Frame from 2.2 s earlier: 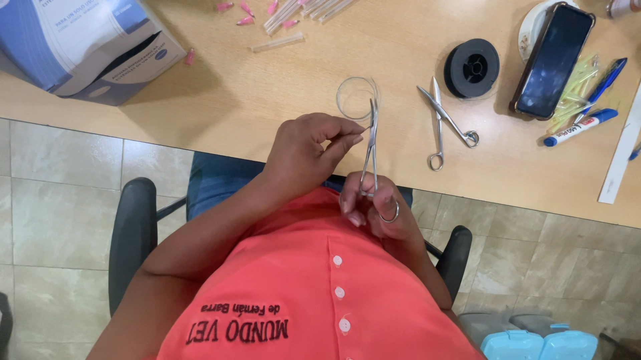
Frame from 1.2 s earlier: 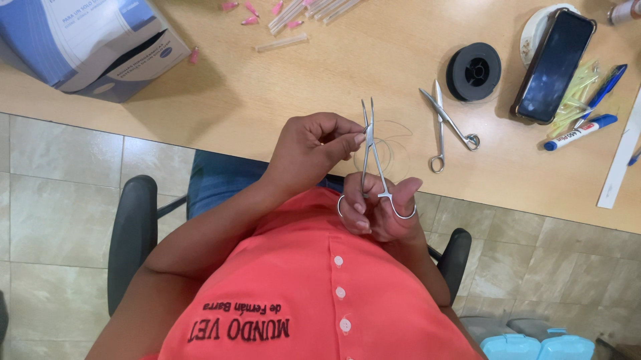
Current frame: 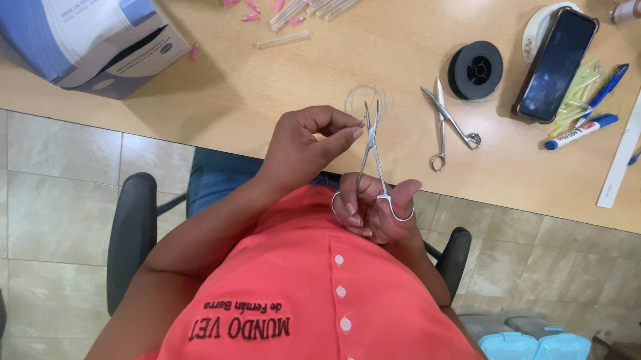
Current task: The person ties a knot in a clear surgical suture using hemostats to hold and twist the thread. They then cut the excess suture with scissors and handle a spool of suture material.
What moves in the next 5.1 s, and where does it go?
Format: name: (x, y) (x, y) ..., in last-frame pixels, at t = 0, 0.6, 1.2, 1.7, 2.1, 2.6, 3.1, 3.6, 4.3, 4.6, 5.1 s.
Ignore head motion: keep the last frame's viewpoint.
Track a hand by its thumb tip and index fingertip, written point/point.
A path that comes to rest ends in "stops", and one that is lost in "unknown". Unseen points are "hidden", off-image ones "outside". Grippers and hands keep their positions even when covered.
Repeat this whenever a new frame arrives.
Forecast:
curved steel hemostat: (372, 155) (369, 155) (368, 153) (368, 155) (375, 154) (371, 165) (372, 166) (372, 169) (372, 174) stops
clear suture thread with needle: (365, 103) (357, 97) (338, 93) (333, 96) (337, 98) (359, 149) (355, 151) (352, 151) (352, 150) (352, 150) (349, 155)
right hand: (423, 183)/(348, 209) (414, 180)/(355, 211) (398, 181)/(360, 210) (404, 179)/(359, 213) (417, 185)/(345, 205) (345, 209)/(356, 202) (349, 206)/(364, 204) (353, 213)/(362, 207) (350, 219)/(358, 200) (349, 212)/(362, 199) (351, 215)/(364, 205)

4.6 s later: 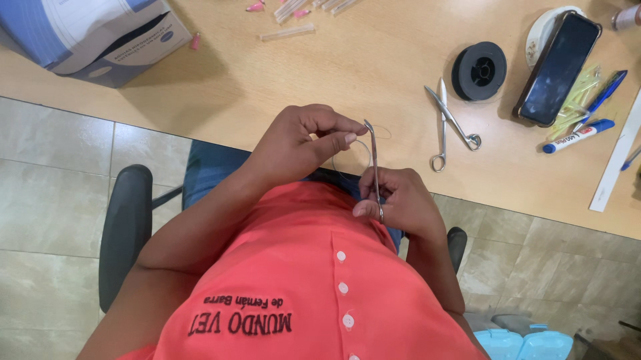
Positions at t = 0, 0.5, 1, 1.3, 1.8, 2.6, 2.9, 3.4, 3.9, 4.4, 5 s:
curved steel hemostat: (376, 170) (376, 172) (371, 171) (370, 172) (370, 173) (368, 172) (367, 170) (396, 166) (398, 128) (400, 121) (414, 134)
clear suture thread with needle: (356, 148) (353, 153) (352, 151) (352, 151) (351, 152) (345, 157) (345, 159) (328, 148) (331, 146) (338, 146) (384, 49)
left hand: (353, 136)/(365, 129) (352, 135)/(363, 130) (349, 134)/(362, 129) (350, 135)/(363, 130) (348, 133)/(363, 128) (354, 137)/(362, 131) (351, 134)/(359, 130) (326, 109)/(337, 100) (336, 102)/(352, 83) (349, 94)/(361, 73) (377, 75)/(382, 70)
right hand: (351, 210)/(363, 197) (352, 213)/(365, 203) (346, 206)/(357, 209) (344, 211)/(353, 209) (344, 207)/(356, 209) (341, 211)/(355, 206) (344, 204)/(356, 206) (386, 202)/(409, 154) (385, 174)/(422, 120) (388, 162)/(419, 122) (385, 94)/(394, 79)

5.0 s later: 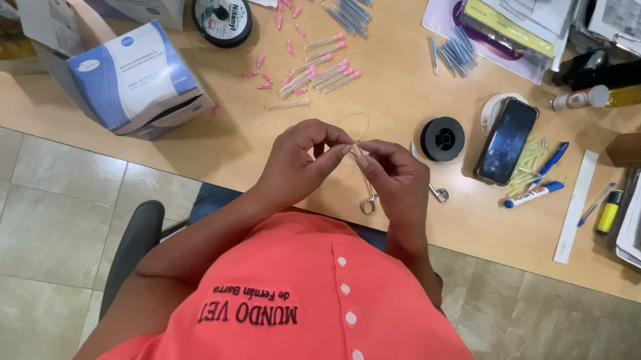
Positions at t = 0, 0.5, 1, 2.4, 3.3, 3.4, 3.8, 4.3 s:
curved steel hemostat: (370, 190) (370, 190) (370, 190) (372, 173) (373, 166) (362, 166) (357, 166) (355, 162)
clear suture thread with needle: (355, 128) (341, 105) (346, 104) (343, 107) (330, 99) (329, 98) (330, 104) (335, 105)
left hand: (348, 146)/(352, 143) (343, 146)/(347, 142) (342, 149)/(346, 150) (339, 133)/(337, 129) (335, 129)/(340, 123) (335, 133)/(340, 127) (334, 133)/(338, 124) (339, 132)/(345, 123)
right hand: (357, 159)/(363, 148) (356, 137)/(356, 138) (360, 140)/(355, 146) (366, 206)/(383, 178) (354, 210)/(370, 196) (347, 215)/(361, 196) (344, 215)/(352, 195) (345, 209)/(347, 200)

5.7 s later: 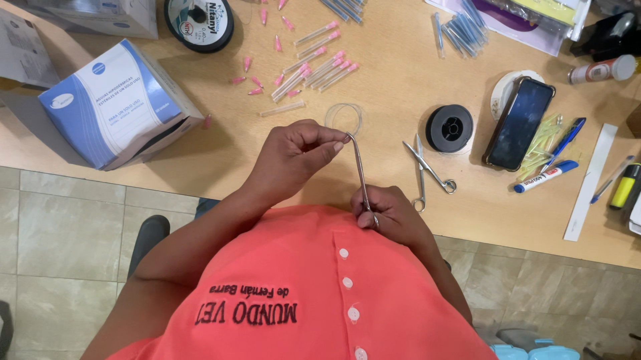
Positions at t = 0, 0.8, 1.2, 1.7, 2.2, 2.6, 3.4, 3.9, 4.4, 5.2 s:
curved steel hemostat: (362, 178) (361, 179) (361, 178) (363, 181) (351, 179) (345, 193) stops
clear suture thread with needle: (344, 120) (343, 121) (343, 121) (342, 119) (341, 116) (339, 118) (349, 166) (343, 181) (340, 151) (321, 121)
left hand: (339, 145)/(347, 135) (341, 149)/(347, 139) (338, 148)/(346, 139) (334, 138)/(341, 128) (328, 130)/(335, 113) (338, 147)/(343, 140) (332, 159)/(334, 165) (326, 130)/(339, 127) (331, 166)/(348, 156) (322, 124)/(334, 104)
right hand: (352, 219)/(352, 213) (355, 226)/(352, 212) (348, 222)/(353, 212) (351, 230)/(352, 193) (373, 200)/(373, 174) (360, 163)/(361, 151) (357, 144)/(353, 154) (341, 138)/(340, 141) (347, 115)/(346, 114) (335, 153)/(330, 157)

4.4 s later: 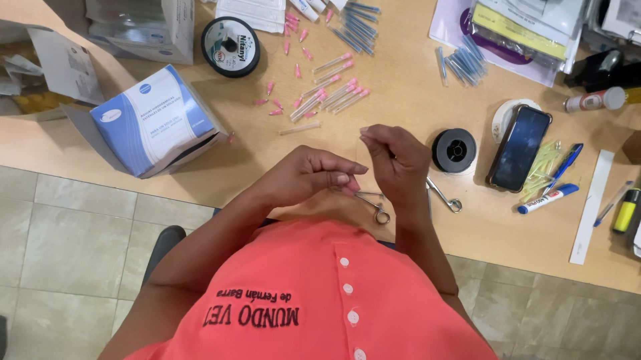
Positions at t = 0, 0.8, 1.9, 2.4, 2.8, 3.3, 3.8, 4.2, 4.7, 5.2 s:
clear suture thread with needle: (356, 166) (338, 139) (358, 168) (361, 173) (330, 129) (333, 133) (351, 148) (345, 151) (348, 157) (348, 156)
left hand: (347, 180)/(362, 171) (339, 141)/(350, 124) (351, 180)/(368, 164) (357, 188)/(371, 176) (335, 139)/(340, 119) (336, 147)/(346, 125) (342, 157)/(354, 148) (338, 158)/(351, 160) (341, 158)/(352, 158) (339, 156)/(345, 137)
right hand: (363, 133)/(362, 133) (351, 168)/(346, 171) (367, 140)/(367, 140) (368, 150)/(369, 149) (358, 169)/(348, 170) (353, 154)/(350, 152) (353, 158)/(357, 158) (378, 146)/(374, 134) (355, 164)/(366, 147) (337, 168)/(341, 139)

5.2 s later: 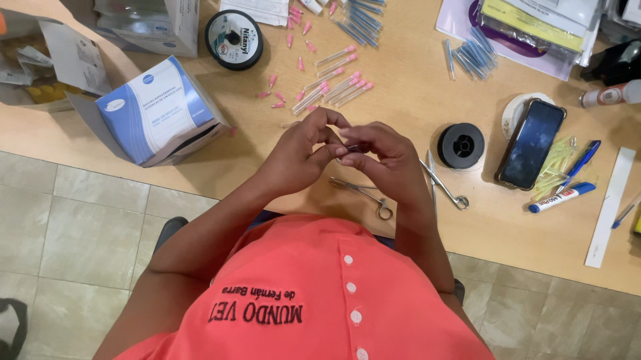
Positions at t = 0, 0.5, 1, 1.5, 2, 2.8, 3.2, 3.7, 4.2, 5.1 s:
clear suture thread with needle: (352, 148) (348, 143) (357, 145) (359, 145) (348, 156) (334, 169) (334, 172) (333, 165) (333, 158) (359, 142)
left hand: (342, 148)/(349, 128) (349, 152)/(351, 137) (349, 150)/(350, 136) (346, 143)/(351, 140) (343, 144)/(341, 150) (330, 171)/(333, 164) (332, 174)/(333, 167) (338, 158)/(337, 157) (329, 162)/(332, 157) (313, 124)/(310, 125)
right hand: (340, 160)/(344, 130) (359, 136)/(359, 138) (368, 137)/(368, 141) (372, 138)/(371, 142) (339, 144)/(335, 126) (336, 176)/(339, 171) (338, 173)/(340, 172) (335, 160)/(334, 137) (339, 162)/(334, 161) (366, 142)/(366, 141)

